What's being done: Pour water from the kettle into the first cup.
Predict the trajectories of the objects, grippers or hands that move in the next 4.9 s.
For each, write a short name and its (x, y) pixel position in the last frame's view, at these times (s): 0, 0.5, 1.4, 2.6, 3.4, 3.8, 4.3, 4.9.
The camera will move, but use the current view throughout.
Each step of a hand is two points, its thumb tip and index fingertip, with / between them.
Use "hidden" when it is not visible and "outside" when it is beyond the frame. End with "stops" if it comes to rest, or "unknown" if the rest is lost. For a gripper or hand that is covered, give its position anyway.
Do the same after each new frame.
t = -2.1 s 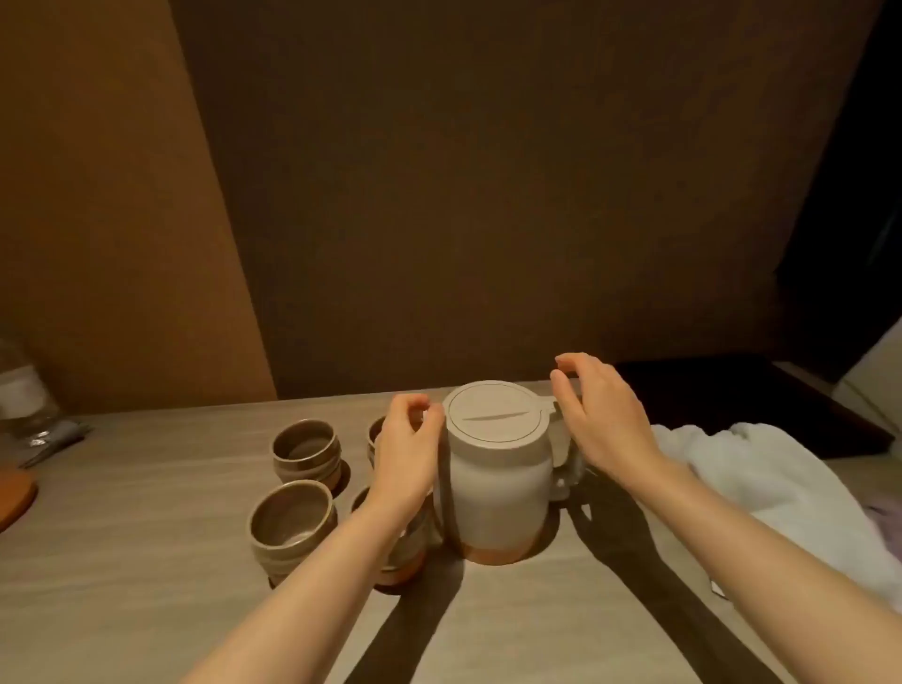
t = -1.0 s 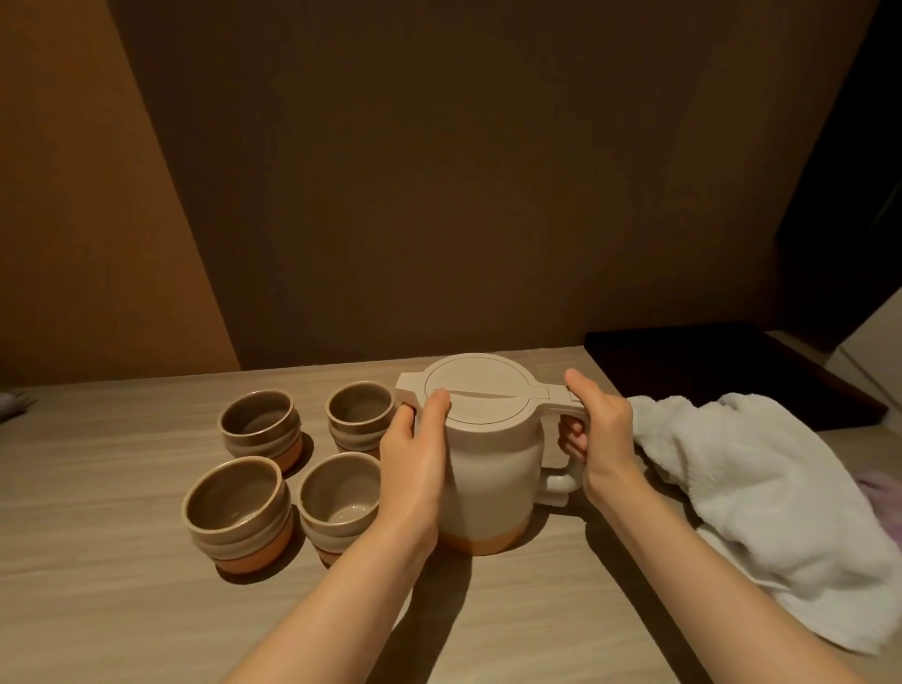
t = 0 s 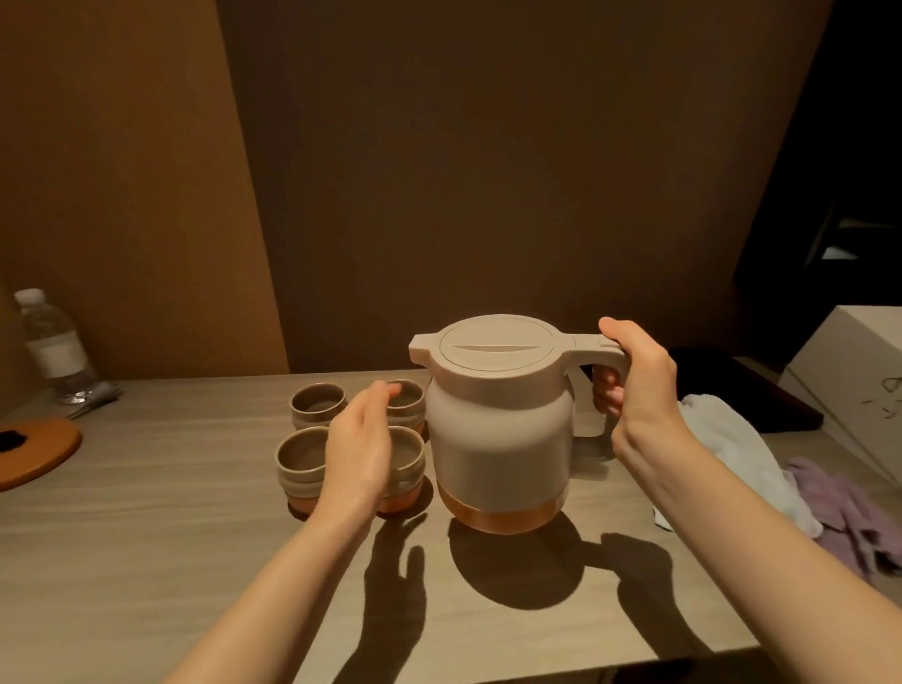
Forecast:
white kettle with orange base: (500, 423) (501, 444) (517, 457) (485, 488) (479, 492) stops
beige ceramic cup with orange base: (399, 467) (392, 465) (385, 431) (364, 431) (356, 447) (357, 455) (356, 461) (362, 471)
left hand: (380, 379)/(399, 376) (426, 498)/(362, 469) (427, 454)/(353, 402) (396, 478)/(349, 390) (391, 496)/(340, 406) (394, 503)/(339, 415) (396, 507)/(337, 423) (398, 516)/(338, 425)
right hand: (604, 319)/(602, 355) (598, 336)/(596, 376) (617, 356)/(610, 397) (559, 371)/(570, 411) (535, 364)/(553, 403) (528, 365)/(543, 403) (523, 364)/(537, 403) (518, 367)/(532, 406)

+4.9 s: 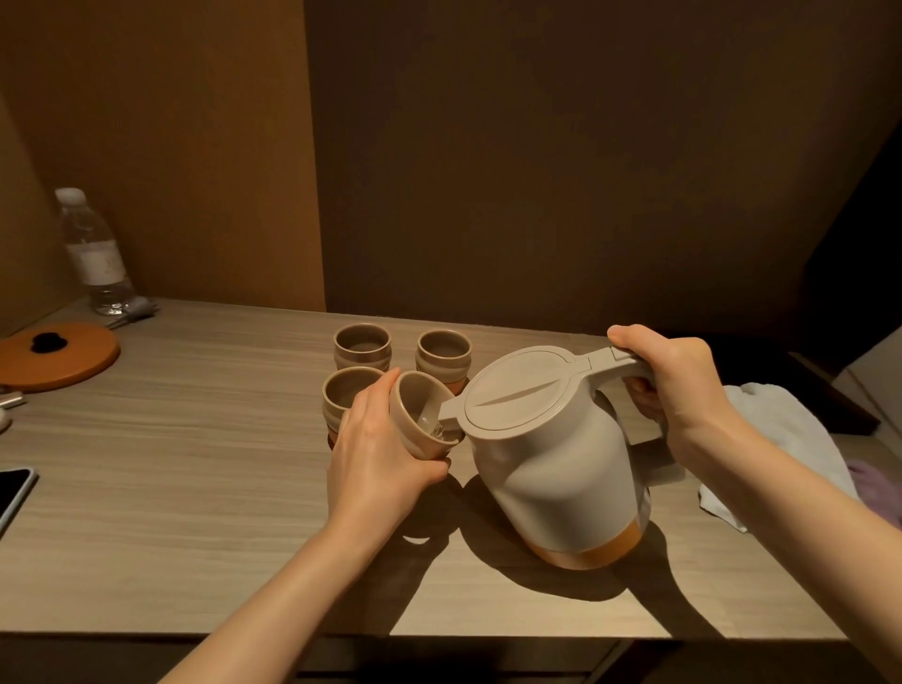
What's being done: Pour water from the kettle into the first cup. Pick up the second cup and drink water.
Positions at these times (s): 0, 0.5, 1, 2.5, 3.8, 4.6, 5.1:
beige ceramic cup with orange base: (421, 416) (423, 421) (424, 423) (447, 414) (457, 404) stops
left hand: (453, 466)/(399, 366) (456, 469)/(403, 380) (461, 470)/(403, 388) (489, 448)/(426, 382) (491, 423)/(430, 378) (401, 447)/(375, 415) (397, 428)/(331, 381)
right hand: (610, 327)/(624, 370) (609, 326)/(615, 368) (611, 326)/(624, 371) (644, 337)/(650, 380) (672, 367)/(673, 406) (665, 371)/(664, 406) (660, 369)/(661, 411)

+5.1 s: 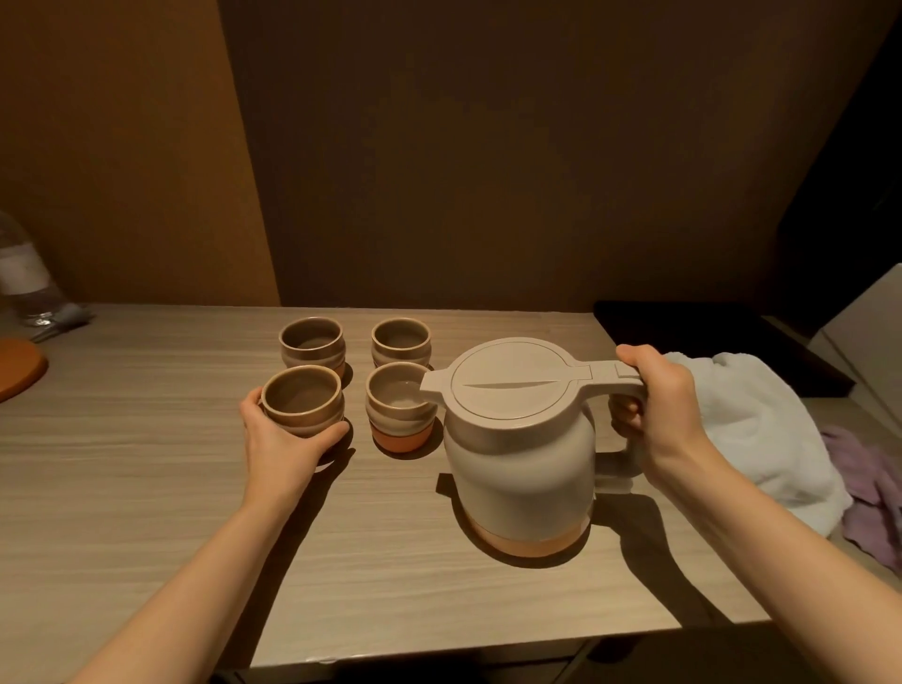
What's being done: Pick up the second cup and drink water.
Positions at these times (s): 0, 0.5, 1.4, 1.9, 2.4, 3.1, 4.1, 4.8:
white kettle with orange base: (519, 446) (518, 450) (519, 486) (506, 482) (497, 477) (487, 474) (480, 471) (474, 470)
beige ceramic cup with orange base: (303, 408) (299, 417) (363, 436) (354, 432) (348, 432) (342, 437) (337, 442) (335, 446)
left hand: (349, 429)/(273, 383) (347, 440)/(271, 394) (406, 493)/(345, 398) (388, 486)/(338, 388) (373, 490)/(336, 385) (369, 492)/(328, 389) (367, 497)/(322, 396) (366, 500)/(319, 402)
right hand: (618, 348)/(620, 394) (616, 350)/(615, 399) (616, 366)/(617, 421) (584, 346)/(599, 408) (563, 340)/(580, 396) (544, 330)/(560, 386) (526, 324)/(546, 380) (515, 320)/(535, 376)

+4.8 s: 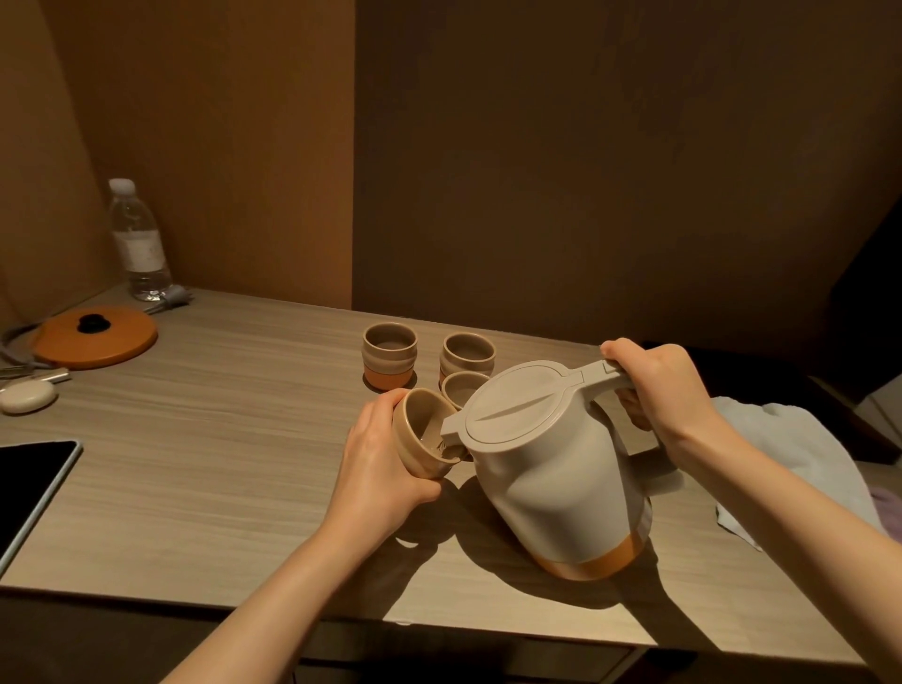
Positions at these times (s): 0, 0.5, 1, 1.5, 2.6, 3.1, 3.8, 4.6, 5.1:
white kettle with orange base: (555, 470) (553, 468) (553, 469) (549, 468) (544, 467) (542, 466) (541, 466) (581, 481) (589, 478)
beige ceramic cup with orange base: (424, 434) (421, 436) (421, 435) (419, 436) (411, 443) (408, 445) (409, 448) (443, 446) (405, 401)
left hand: (446, 487)/(416, 394) (444, 489)/(415, 396) (444, 490)/(412, 386) (443, 490)/(409, 392) (442, 494)/(401, 404) (443, 495)/(400, 406) (449, 495)/(399, 413) (484, 491)/(425, 411) (444, 437)/(383, 373)
right hand: (604, 344)/(621, 393) (599, 345)/(618, 390) (599, 343)/(617, 390) (594, 339)/(611, 390) (583, 336)/(601, 386) (579, 333)/(598, 384) (576, 332)/(596, 384) (663, 372)/(675, 420) (693, 392)/(688, 431)

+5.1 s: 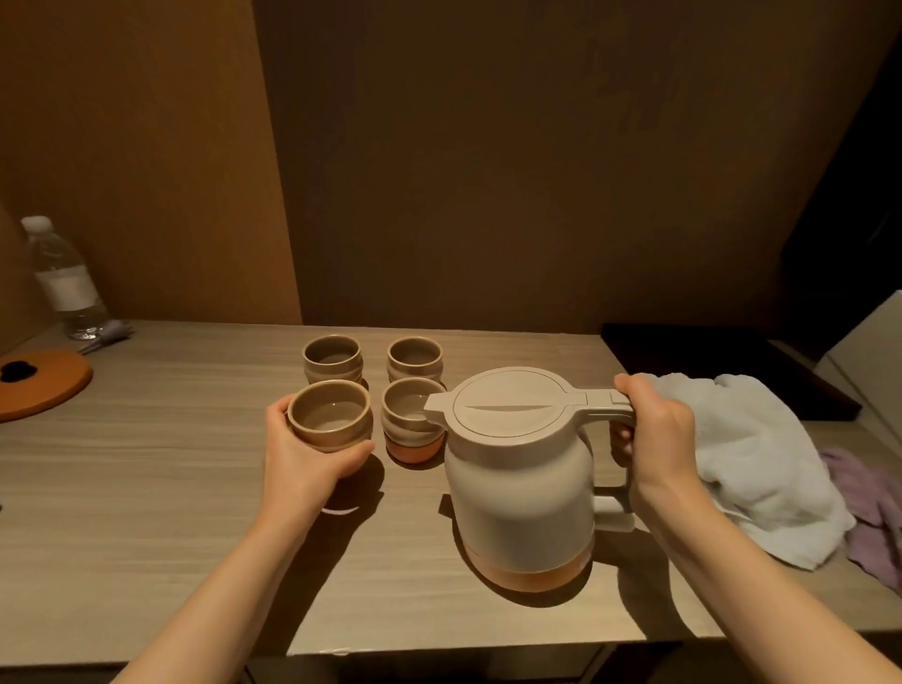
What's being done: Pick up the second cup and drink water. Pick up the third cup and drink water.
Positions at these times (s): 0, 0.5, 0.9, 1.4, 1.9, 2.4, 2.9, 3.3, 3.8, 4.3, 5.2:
white kettle with orange base: (519, 478) (515, 473) (515, 476) (518, 471) (517, 468) (515, 472) (518, 501) (512, 517) (498, 511) (480, 503) (451, 490)
beige ceramic cup with orange base: (414, 362) (414, 362) (414, 362) (414, 362) (418, 362) (408, 330) (357, 366) (336, 475) (348, 469) (350, 451) (318, 462)
left hand: (377, 450)/(309, 391) (366, 440)/(302, 391) (363, 415)/(295, 365) (428, 364)/(383, 326) (439, 376)/(406, 355) (433, 339)/(385, 301) (396, 371)/(338, 319) (375, 491)/(323, 420) (386, 510)/(340, 422) (382, 502)/(348, 406) (353, 508)/(314, 417)
right hand: (616, 377)/(611, 419) (611, 375)/(601, 415) (612, 379)/(600, 421) (609, 374)/(603, 411) (613, 376)/(609, 414) (610, 383)/(616, 422) (626, 410)/(628, 451) (625, 419)/(630, 467) (596, 396)/(601, 457) (561, 376)/(574, 441) (491, 346)/(515, 396)

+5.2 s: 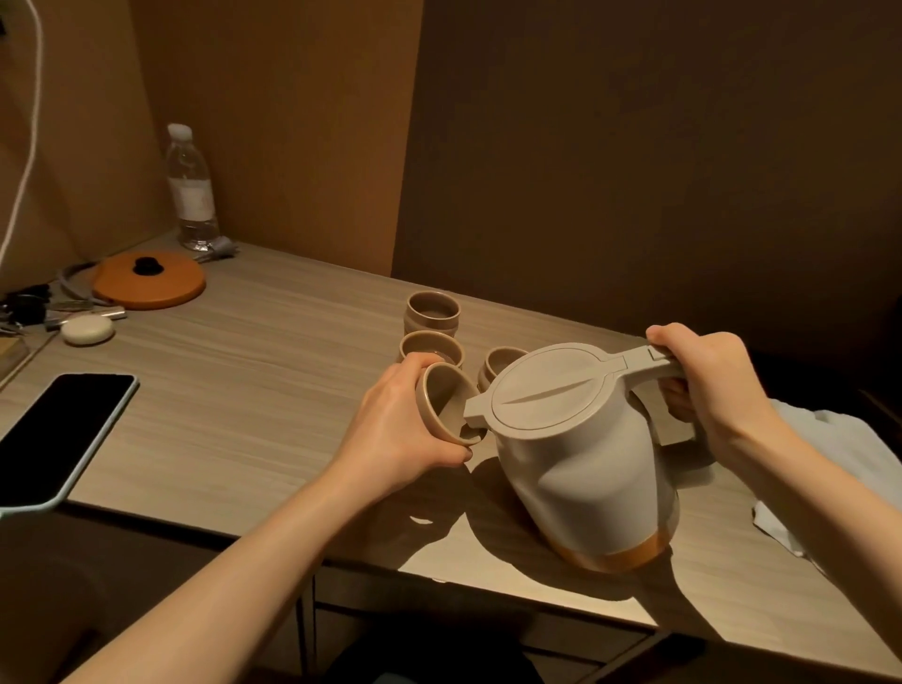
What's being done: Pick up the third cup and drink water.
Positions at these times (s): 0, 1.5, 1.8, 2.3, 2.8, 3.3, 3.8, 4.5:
white kettle with orange base: (581, 457) (567, 450) (567, 449) (564, 449) (560, 449) stops
beige ceramic cup with orange base: (445, 405) (428, 413) (427, 414) (424, 417) (420, 421) (418, 423) stops
left hand: (475, 454)/(448, 362) (461, 462)/(431, 373) (462, 462)/(430, 373) (460, 463)/(425, 379) (456, 466)/(422, 383) (455, 468)/(418, 387) stops
right hand: (648, 329)/(673, 381) (611, 311)/(627, 362) (609, 311)/(623, 363) (603, 307)/(617, 362) (596, 307)/(613, 362) (589, 307)/(606, 362) (586, 307)/(601, 361) (580, 309)/(598, 363)

